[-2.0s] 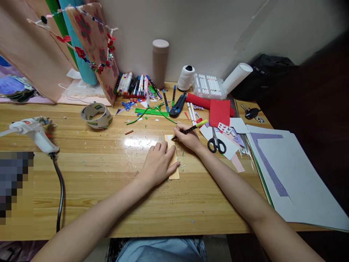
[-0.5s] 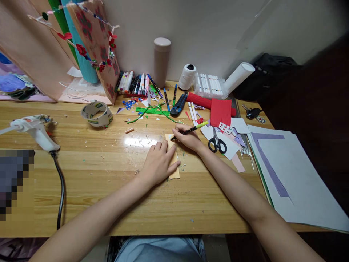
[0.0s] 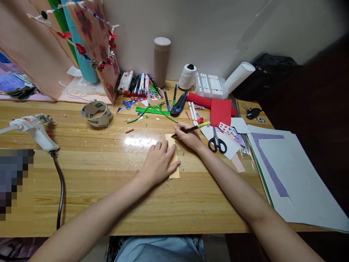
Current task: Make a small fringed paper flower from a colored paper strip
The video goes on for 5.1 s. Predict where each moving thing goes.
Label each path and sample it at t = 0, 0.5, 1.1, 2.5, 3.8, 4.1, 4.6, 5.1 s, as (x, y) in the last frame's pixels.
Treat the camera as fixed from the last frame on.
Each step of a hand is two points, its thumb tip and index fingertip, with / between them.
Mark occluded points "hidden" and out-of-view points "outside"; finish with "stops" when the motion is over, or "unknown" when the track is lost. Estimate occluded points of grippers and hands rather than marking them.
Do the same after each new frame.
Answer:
black marker with yellow end: (191, 129) (191, 129) (190, 131) (192, 127) (185, 130) (179, 134) (181, 136) (183, 137)
small orange marker cap: (130, 131) (130, 131) (130, 131) (130, 131) hidden (150, 133) (158, 138) (160, 139)
left hand: (180, 162)/(174, 149) (180, 162)/(174, 149) (180, 161)/(174, 149) (180, 161)/(174, 148) (137, 130)/(138, 130) (151, 132)/(152, 133) (158, 138)/(160, 140) (162, 140)/(162, 142)
right hand: (174, 127)/(181, 134) (174, 127)/(181, 134) (172, 128)/(179, 135) (177, 125)/(183, 134) (174, 127)/(171, 125) (170, 134)/(168, 131) (169, 139)/(168, 138) (168, 142)/(166, 137)

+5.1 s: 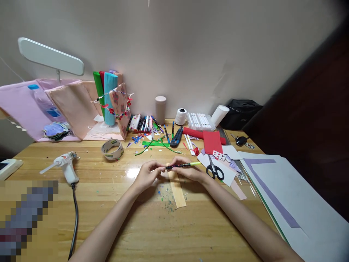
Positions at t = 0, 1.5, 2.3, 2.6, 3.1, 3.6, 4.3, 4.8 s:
pale orange paper strip: (177, 189) (177, 189) (177, 189) (177, 187) (182, 169) (181, 172) stops
black marker with yellow end: (182, 165) (179, 165) (190, 160) stops
small orange marker cap: (164, 168) (166, 168) (186, 147) stops
left hand: (166, 169)/(166, 170) (166, 168)/(167, 168) (172, 178)/(173, 166) (173, 178)/(174, 164) (175, 178)/(174, 168) (173, 180)/(173, 167) (173, 177)/(171, 168) (176, 175)/(172, 175)
right hand: (170, 170)/(169, 166) (184, 162)/(181, 161) (195, 168)/(187, 165) (180, 176)/(180, 167) (189, 167)/(192, 163) (187, 170)/(188, 165) (184, 178)/(185, 165) (184, 172)/(185, 168)

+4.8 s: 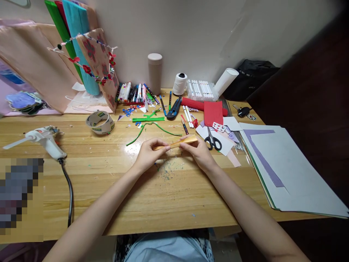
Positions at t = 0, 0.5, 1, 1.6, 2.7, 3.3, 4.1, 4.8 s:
pale orange paper strip: (175, 145) (176, 148) (176, 150) (174, 148) (171, 150) (175, 152) stops
left hand: (171, 147)/(168, 147) (173, 151)/(171, 151) (176, 153)/(175, 156) (174, 149)/(174, 154) (174, 156)/(178, 151) (173, 149)/(170, 149) (171, 149)/(168, 152) (170, 150)/(168, 151)
right hand: (180, 144)/(181, 140) (180, 144)/(181, 142) (177, 147)/(179, 145) (176, 146)/(177, 146) (178, 148)/(172, 140) (179, 144)/(179, 145) (177, 147)/(183, 147) (178, 144)/(182, 149)

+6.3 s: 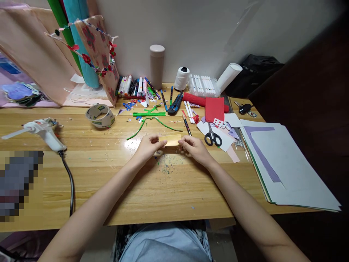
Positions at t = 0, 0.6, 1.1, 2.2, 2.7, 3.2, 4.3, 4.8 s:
pale orange paper strip: (171, 141) (165, 139) (159, 133) (154, 129) stops
black-handled scissors: (212, 135) (212, 135) (210, 134) (181, 144) (182, 144) (183, 144) (181, 144) (180, 146)
left hand: (171, 142)/(165, 144) (169, 138)/(167, 141) (165, 133)/(163, 135) (157, 128)/(157, 133) stops
right hand: (178, 141)/(182, 149) (193, 138)/(195, 143) (212, 142)/(215, 143) (193, 143)/(178, 158) (193, 137)/(179, 161) (192, 136)/(179, 159) (190, 139)/(182, 156) (191, 140)/(180, 160)

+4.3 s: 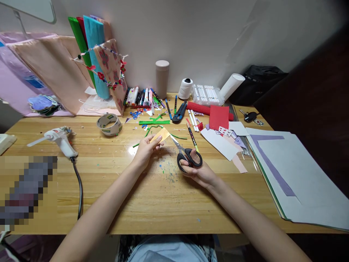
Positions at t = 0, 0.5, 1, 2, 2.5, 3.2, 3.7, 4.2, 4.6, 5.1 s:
pale orange paper strip: (161, 135) (161, 136) (162, 138) (163, 139) (163, 139) (164, 140) (165, 140) (166, 141) stops
left hand: (163, 137)/(162, 141) (163, 138)/(162, 141) (164, 139)/(163, 143) (164, 141)/(163, 145) (164, 141)/(162, 146) (165, 142)/(162, 148) (166, 143)/(163, 148) stops
right hand: (194, 148)/(187, 165) (196, 149)/(185, 168) (196, 149)/(185, 167) (194, 149)/(181, 168) stops

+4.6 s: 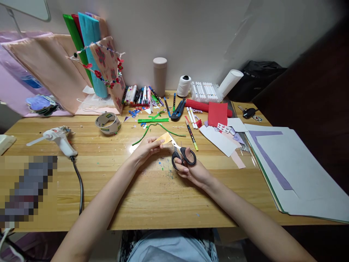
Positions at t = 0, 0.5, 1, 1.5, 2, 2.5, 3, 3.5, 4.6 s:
pale orange paper strip: (165, 138) (166, 139) (168, 146) (174, 146) (178, 143) (176, 147) (174, 149) (166, 141) (177, 149)
pale orange paper piece: hidden hidden hidden hidden (158, 143) hidden hidden hidden (151, 143)
black-handled scissors: (181, 151) (181, 152) (188, 143) (192, 142) (196, 139) (192, 142) (185, 149) (185, 149) (183, 152)
left hand: (165, 141)/(161, 146) (165, 142)/(162, 147) (171, 146)/(170, 150) (167, 139)/(166, 150) (158, 136)/(155, 142) (163, 135)/(165, 140) (170, 144)/(169, 146) (165, 139)/(161, 134) (182, 155)/(179, 150)
right hand: (189, 146)/(180, 163) (189, 146)/(178, 164) (184, 144)/(183, 151) (181, 150)/(187, 149) (186, 145)/(189, 147) (183, 150)/(187, 149) (184, 153)/(185, 151) (186, 153)/(187, 148) (184, 148)/(188, 146)

